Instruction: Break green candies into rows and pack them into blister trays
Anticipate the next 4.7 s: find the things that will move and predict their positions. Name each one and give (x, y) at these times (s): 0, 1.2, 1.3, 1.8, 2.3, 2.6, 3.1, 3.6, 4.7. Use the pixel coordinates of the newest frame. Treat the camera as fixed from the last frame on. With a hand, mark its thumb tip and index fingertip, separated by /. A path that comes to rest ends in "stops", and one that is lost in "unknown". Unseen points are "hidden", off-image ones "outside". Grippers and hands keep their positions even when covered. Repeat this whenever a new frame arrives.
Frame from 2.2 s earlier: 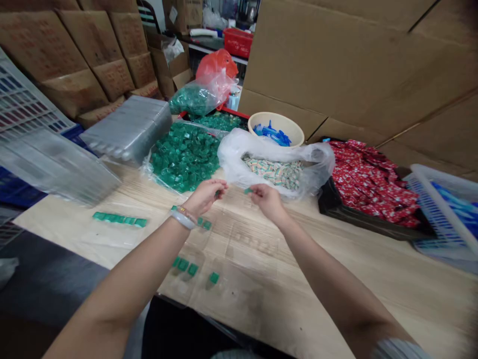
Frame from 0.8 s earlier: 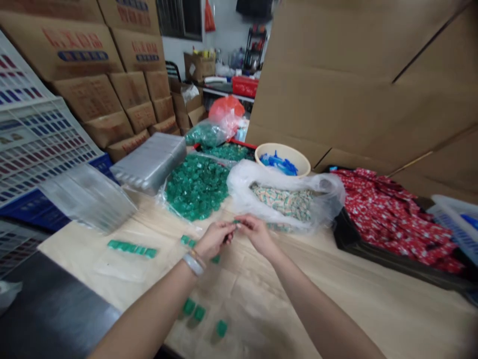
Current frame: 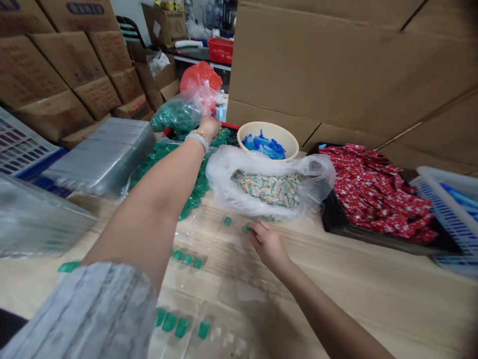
green square candy: (246, 228) (240, 223) (242, 223) (239, 227) (237, 227) (238, 229) (241, 228) (236, 226) (240, 229)
left hand: (219, 119)/(221, 123) (231, 223)/(233, 225) (228, 223)/(230, 224) (227, 232)/(233, 231) (227, 231)/(231, 226) (228, 232)/(233, 223) (238, 236)/(240, 234) (237, 234)/(242, 230) (237, 237)/(239, 235)
right hand: (249, 232)/(241, 228) (239, 230)/(242, 231) (239, 230)/(243, 230) (236, 235)/(237, 232) (241, 237)/(238, 233) (240, 237)/(239, 229) (247, 239)/(242, 231) (246, 236)/(243, 230) (245, 232)/(241, 230)

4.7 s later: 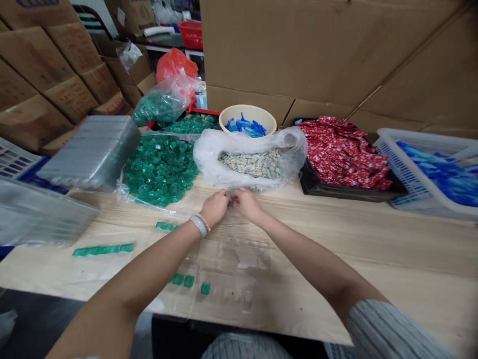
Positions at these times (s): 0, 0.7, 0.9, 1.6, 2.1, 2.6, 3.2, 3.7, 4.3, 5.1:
green square candy: hidden (230, 204) (236, 203) (235, 203) (241, 204) (234, 201) stops
left hand: (227, 207)/(229, 206) (218, 187)/(232, 196) (232, 202)/(234, 205) (227, 207)/(229, 203) (225, 208)/(229, 200) (170, 148)/(172, 153) (152, 144)/(158, 146) (161, 157)/(162, 152) (252, 193)/(252, 192) (237, 204)/(239, 199)
right hand: (234, 202)/(231, 201) (232, 207)/(227, 203) (238, 207)/(233, 202) (238, 204)/(234, 205) (237, 209)/(237, 200) (191, 154)/(188, 155) (187, 149)/(185, 147) (180, 144)/(177, 139) (256, 192)/(256, 191) (243, 207)/(237, 201)

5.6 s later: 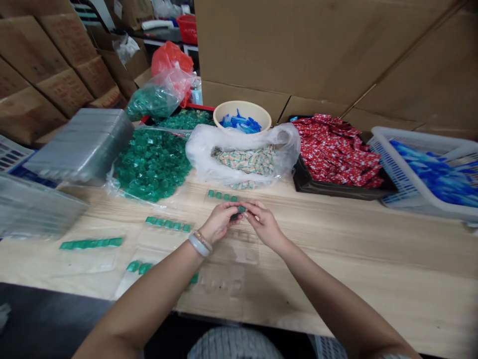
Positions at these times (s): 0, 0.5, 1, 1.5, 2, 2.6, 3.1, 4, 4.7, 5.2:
green square candy: (241, 209) (242, 200) stops
green square candy: hidden hidden (229, 216) (237, 216) (252, 238) (249, 247) (243, 245) (250, 242) (243, 236) (250, 236)
left hand: (242, 209)/(244, 207) (229, 218)/(231, 210) (229, 213)/(232, 211) (238, 216)/(239, 210) (241, 242)/(242, 230) (249, 252)/(249, 241) (245, 256)/(246, 236) (252, 242)/(252, 231) (232, 266)/(236, 239) (237, 268)/(245, 240)
right hand: (244, 212)/(237, 205) (243, 200)/(239, 199) (238, 204)/(237, 199) (244, 212)/(239, 204) (256, 242)/(255, 245) (247, 251)/(242, 244) (247, 252)/(250, 248) (251, 246)/(252, 246) (244, 242)/(246, 243) (242, 207)/(240, 207)

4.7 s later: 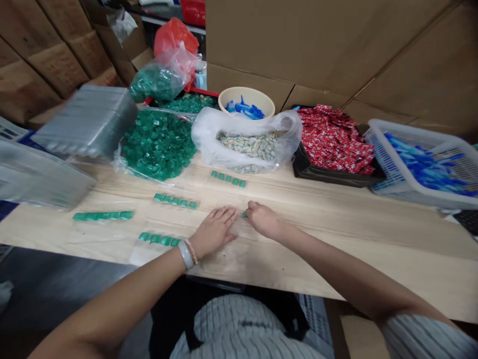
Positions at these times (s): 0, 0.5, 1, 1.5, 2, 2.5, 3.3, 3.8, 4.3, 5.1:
green square candy: hidden hidden hidden hidden hidden hidden hidden hidden (192, 164) (232, 193)
right hand: (247, 218)/(248, 219) (247, 183)/(245, 185) (231, 165)/(234, 170) (245, 221)/(242, 224) (217, 100)/(217, 109) (200, 91)/(200, 91) (143, 100)/(140, 103) (174, 115)/(171, 112) (228, 209)/(223, 209) (230, 197)/(229, 194)

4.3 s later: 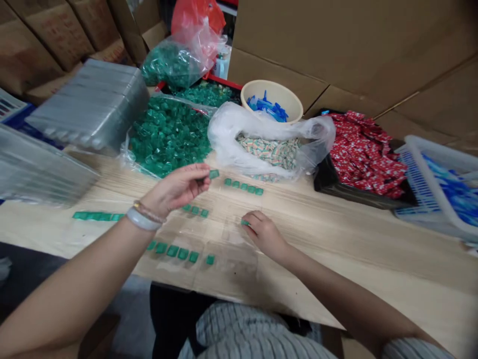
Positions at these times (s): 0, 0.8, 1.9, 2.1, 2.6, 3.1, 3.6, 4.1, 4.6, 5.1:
green square candy: (214, 174) (255, 209) (259, 222) (257, 219) (255, 222) (256, 223) (257, 225) (262, 226) (263, 230) (263, 220)
left hand: (208, 172)/(207, 168) (238, 215)/(238, 208) (257, 232)/(259, 228) (262, 231)/(259, 222) (259, 226)/(259, 227) (257, 222)/(260, 228) (261, 225)/(260, 232) (266, 226)/(264, 230) (268, 225)/(265, 228) (250, 232)/(247, 239)
right hand: (245, 225)/(240, 223) (256, 219)/(252, 211) (264, 229)/(263, 220) (264, 229)/(265, 215) (263, 229)/(258, 220) (265, 224)/(263, 227) (276, 216)/(275, 218) (267, 237)/(269, 227) (270, 232)/(266, 234) (267, 224)/(263, 224)

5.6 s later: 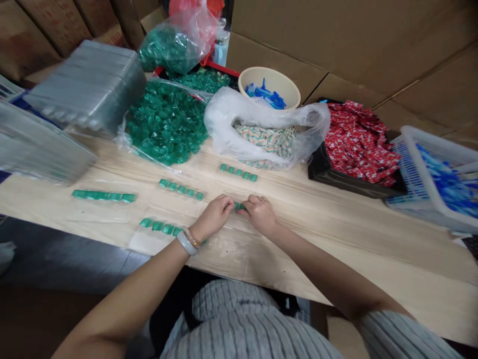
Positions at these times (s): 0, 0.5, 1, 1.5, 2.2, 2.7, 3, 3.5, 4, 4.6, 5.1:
green square candy: hidden hidden (192, 168) (182, 146) (191, 147) (194, 148) (187, 150) hidden hidden hidden hidden
left hand: (234, 207)/(236, 212) (214, 184)/(214, 191) (193, 152)/(201, 154) (182, 147)/(184, 138) (193, 148)/(190, 150) (196, 151)/(192, 152) (190, 153)/(189, 155) (150, 116)/(151, 130) (161, 133)/(159, 126) (180, 121)/(180, 119) (180, 122)/(176, 128)
right hand: (238, 211)/(243, 209) (232, 192)/(226, 195) (204, 157)/(199, 161) (215, 57)/(215, 64) (194, 132)/(186, 134) (198, 141)/(196, 148) (207, 71)/(212, 81) (207, 71)/(208, 72) (185, 118)/(178, 116) (192, 119)/(186, 116) (228, 203)/(223, 202)

